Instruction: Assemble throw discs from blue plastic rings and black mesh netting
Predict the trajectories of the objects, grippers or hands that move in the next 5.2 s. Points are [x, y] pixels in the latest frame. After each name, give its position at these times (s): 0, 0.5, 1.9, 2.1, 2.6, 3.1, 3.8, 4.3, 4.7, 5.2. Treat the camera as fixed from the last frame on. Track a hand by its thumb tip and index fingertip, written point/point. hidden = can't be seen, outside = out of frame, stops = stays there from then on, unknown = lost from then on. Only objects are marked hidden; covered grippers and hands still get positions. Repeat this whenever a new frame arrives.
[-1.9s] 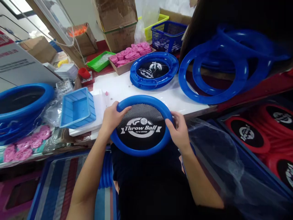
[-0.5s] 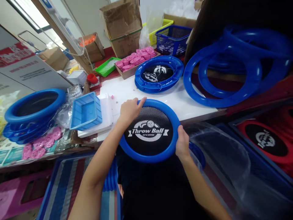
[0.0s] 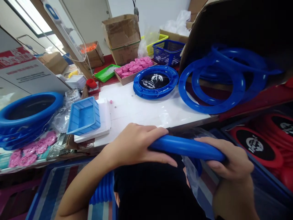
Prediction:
blue throw disc with black mesh: [185, 149] [168, 140] [146, 124] [147, 127] [143, 131] [147, 147] [144, 126] [140, 172] [104, 198] [131, 181]
left hand: [176, 163]/[167, 139] [138, 156]/[137, 144] [105, 144]/[111, 137] [112, 138]/[118, 135] [104, 145]/[110, 139] [35, 188]/[90, 137] [76, 134]/[101, 125] outside/[99, 183] [69, 192]/[71, 181] [101, 173]/[103, 166]
right hand: [203, 160]/[194, 139] [204, 133]/[192, 126] [184, 118]/[175, 123] [176, 121]/[175, 129] [174, 122]/[173, 118] [184, 141]/[187, 117] [178, 125]/[170, 117] [170, 150]/[162, 141] [107, 157]/[110, 158] [118, 110]/[119, 110]

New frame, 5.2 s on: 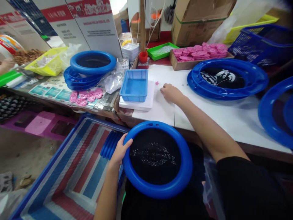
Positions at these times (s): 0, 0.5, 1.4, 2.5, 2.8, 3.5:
blue throw disc with black mesh: [157, 159] [161, 160] [171, 167] [172, 179] [171, 176] [175, 172]
left hand: [133, 138]/[132, 133] [142, 134]/[142, 131] [158, 135]/[159, 131] [156, 138]/[158, 135] [153, 139]/[155, 135] [159, 138]/[161, 134]
right hand: [163, 91]/[162, 92] [163, 125]/[164, 128] [189, 137]/[185, 142] [187, 84]/[184, 84] [179, 90]/[181, 94] [196, 142]/[188, 147]

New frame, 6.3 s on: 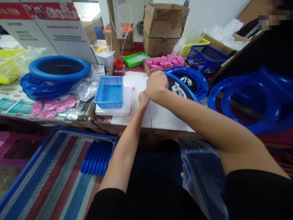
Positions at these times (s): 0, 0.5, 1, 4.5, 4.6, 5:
blue plastic ring with thin wire: [189, 81] [189, 81] [189, 81] [193, 80] [191, 81] [185, 86]

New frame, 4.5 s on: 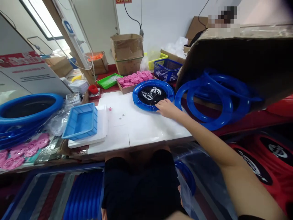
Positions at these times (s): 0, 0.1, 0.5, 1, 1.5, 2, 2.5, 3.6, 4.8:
blue plastic ring with thin wire: [154, 95] [153, 96] [146, 103] [133, 127] [138, 134] [140, 136] [135, 132] [142, 129] [142, 129]
right hand: [157, 110]/[156, 107] [157, 111]/[155, 109] [150, 124]/[148, 119] [152, 162]/[141, 158] [151, 177]/[151, 167] [162, 172]/[158, 176] [163, 184]/[159, 174] [154, 157]/[154, 157] [155, 153]/[153, 152]

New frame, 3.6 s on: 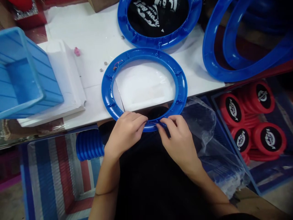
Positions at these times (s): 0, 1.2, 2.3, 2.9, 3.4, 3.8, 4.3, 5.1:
left hand: [145, 121]/[148, 122] [151, 123]/[153, 125] [152, 120]/[157, 120] [158, 120]/[160, 119] [156, 120]/[161, 117] [155, 120]/[161, 119] [154, 120]/[160, 119] [161, 117]/[160, 119]
right hand: [160, 124]/[159, 123] [161, 119]/[156, 116] [172, 113]/[167, 115] [167, 114]/[163, 112] [164, 116]/[164, 112] [169, 114]/[166, 113] [171, 113]/[168, 117] [172, 114]/[173, 116]

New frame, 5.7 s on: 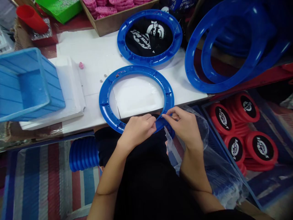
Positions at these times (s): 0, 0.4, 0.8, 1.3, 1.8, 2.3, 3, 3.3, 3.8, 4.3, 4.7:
left hand: [151, 123]/[152, 125] [154, 119]/[155, 121] [153, 121]/[155, 122] [153, 121]/[154, 124] [153, 121]/[156, 121] [152, 124]/[158, 120] [147, 123]/[155, 117] [151, 122]/[152, 120] [150, 122]/[152, 123] [151, 124]/[150, 124] [153, 120]/[153, 121]
right hand: [163, 115]/[167, 118] [159, 117]/[163, 121] [159, 119]/[163, 122] [162, 112]/[164, 114] [165, 115]/[164, 117] [162, 115]/[161, 119] [160, 116]/[162, 115] [158, 116]/[157, 114] [160, 115]/[161, 118] [158, 117]/[159, 122] [160, 116]/[164, 120]

